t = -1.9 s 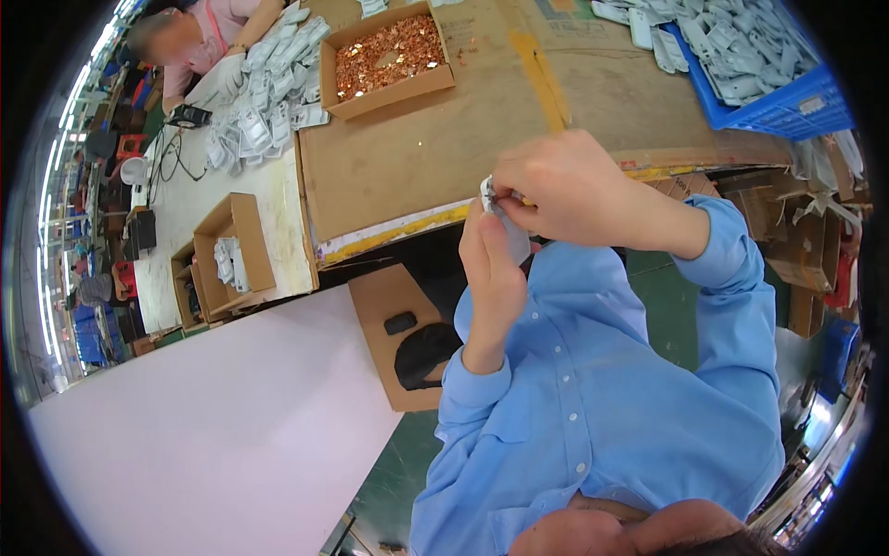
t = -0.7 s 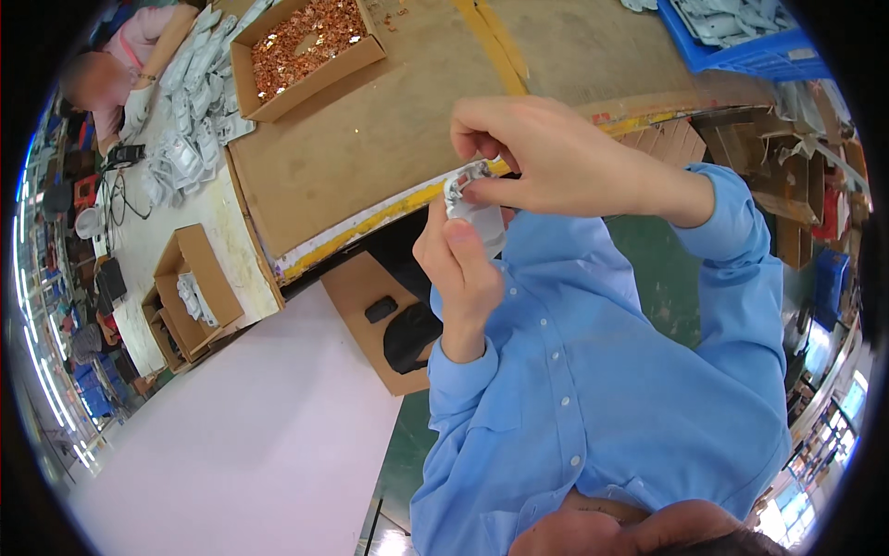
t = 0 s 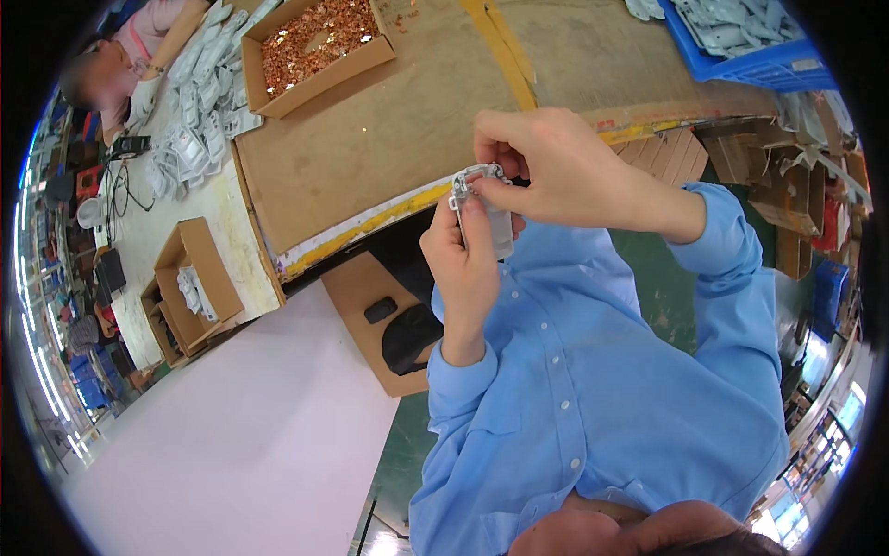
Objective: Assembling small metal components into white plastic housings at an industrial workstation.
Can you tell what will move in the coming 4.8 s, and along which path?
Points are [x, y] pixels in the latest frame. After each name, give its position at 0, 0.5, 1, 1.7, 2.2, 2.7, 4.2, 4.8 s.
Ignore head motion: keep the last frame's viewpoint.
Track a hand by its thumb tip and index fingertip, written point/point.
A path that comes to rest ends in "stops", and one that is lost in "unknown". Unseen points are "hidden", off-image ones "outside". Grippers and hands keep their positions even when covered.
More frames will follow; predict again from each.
white plastic housing: [485, 208] [486, 208] [491, 204] [470, 172] [185, 145] [184, 138] hidden hidden
white plastic housing: hidden hidden hidden hidden outside outside [382, 211] [380, 207]
left hand: [471, 197]/[487, 177] [481, 194]/[490, 183] [488, 194]/[496, 180] [458, 195]/[458, 194] [194, 152]/[194, 162] [291, 135]/[283, 128] [388, 215]/[374, 200] [390, 212]/[371, 196]
right hand: [486, 182]/[500, 162] [498, 184]/[509, 165] [503, 183]/[511, 163] [484, 161]/[488, 135] outside outside [329, 36]/[332, 35] [331, 36]/[335, 36]

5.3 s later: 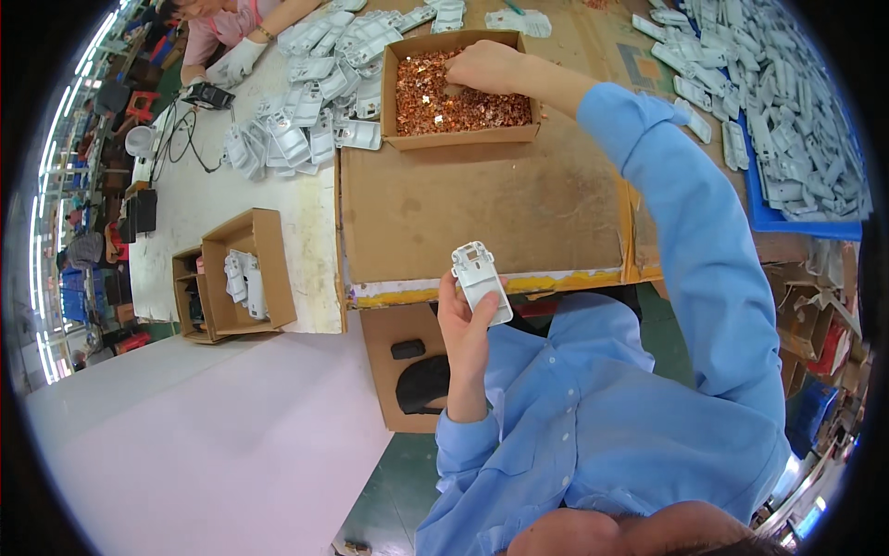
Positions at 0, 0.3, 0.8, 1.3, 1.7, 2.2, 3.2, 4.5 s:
white plastic housing: [481, 281] [477, 281] [481, 273] [560, 285] [587, 312] [592, 325] [597, 316] [271, 140]
left hand: [493, 293]/[467, 261] [489, 288]/[467, 259] [486, 280]/[473, 249] [566, 294]/[558, 256] [592, 316]/[590, 274] [588, 310]/[595, 290] [600, 308]/[600, 292] [280, 135]/[274, 148]
right hand: [467, 82]/[465, 79] [465, 83]/[464, 84] [475, 72]/[474, 67] [576, 275]/[578, 269] [600, 294]/[605, 284] [605, 309]/[620, 293] [613, 306]/[622, 291] [697, 136]/[699, 115]

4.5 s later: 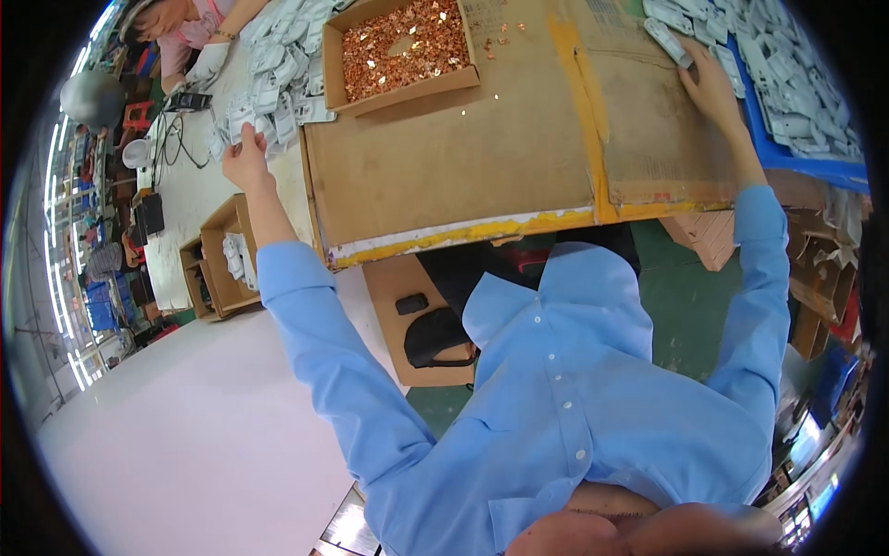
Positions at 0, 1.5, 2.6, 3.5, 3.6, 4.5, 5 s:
white plastic housing: [668, 42] [412, 244] [504, 243] [530, 266] [534, 267] [548, 261] [546, 254]
left hand: [253, 122]/[251, 134] [413, 236]/[417, 220] [528, 239]/[513, 213] [519, 236]/[532, 220] [522, 238]/[533, 222] [541, 249]/[543, 226] [542, 244]/[544, 221]
right hand: [685, 65]/[685, 42] [438, 37]/[435, 36] [519, 231]/[521, 222] [538, 232]/[550, 216] [538, 233]/[554, 220] [554, 242]/[572, 229] [553, 239]/[569, 224]

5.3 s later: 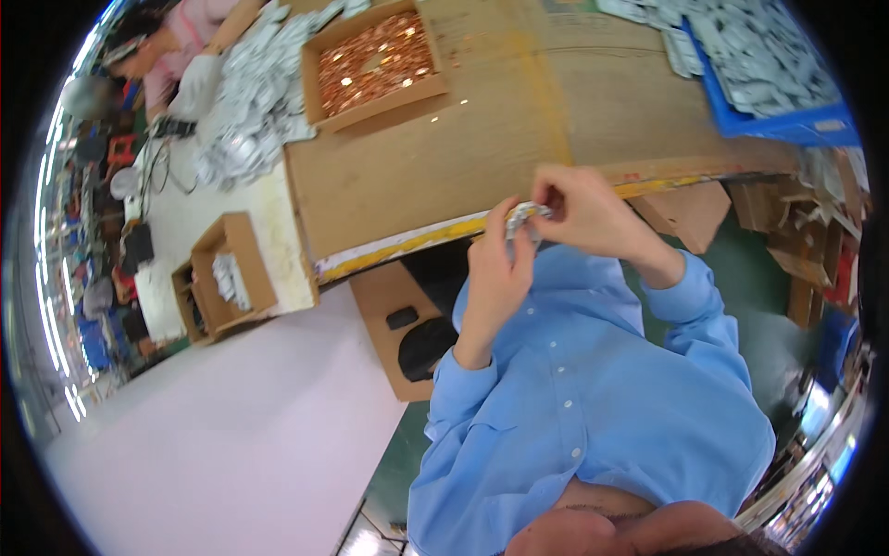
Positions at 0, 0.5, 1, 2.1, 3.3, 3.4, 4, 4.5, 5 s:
white plastic housing: [525, 227] [229, 160] [217, 161] hidden hidden hidden hidden hidden hidden
white plastic housing: [681, 51] [681, 51] [679, 60] [409, 262] [483, 236] [495, 239] [518, 253] [522, 248] [517, 236]
left hand: [525, 225]/[520, 206] [236, 164]/[234, 173] [223, 164]/[211, 174] [438, 263]/[422, 241] [492, 242]/[462, 180] [504, 245]/[474, 180] [513, 247]/[497, 192] [501, 221]/[513, 200] [502, 218]/[511, 201]
right hand: [537, 217]/[548, 203] [685, 80]/[689, 66] [692, 85]/[695, 81] [389, 54]/[385, 55] [488, 208]/[480, 195] [501, 211]/[495, 198] [517, 210]/[525, 182] [519, 218]/[526, 200] [517, 212]/[525, 194]

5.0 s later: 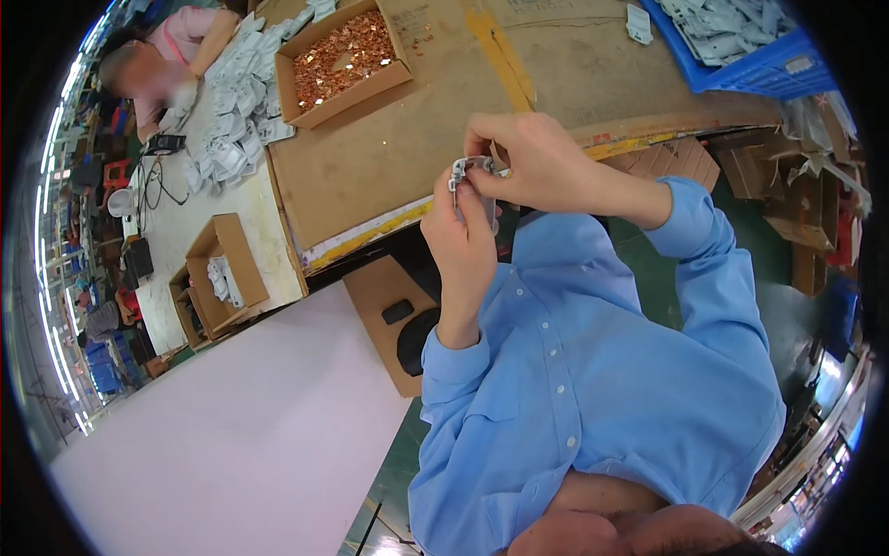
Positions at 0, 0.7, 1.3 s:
left hand: [465, 180]/[476, 165] [481, 189]/[482, 171] [488, 192]/[493, 176]
right hand: [479, 172]/[485, 154] [490, 182]/[492, 164] [496, 185]/[502, 166]

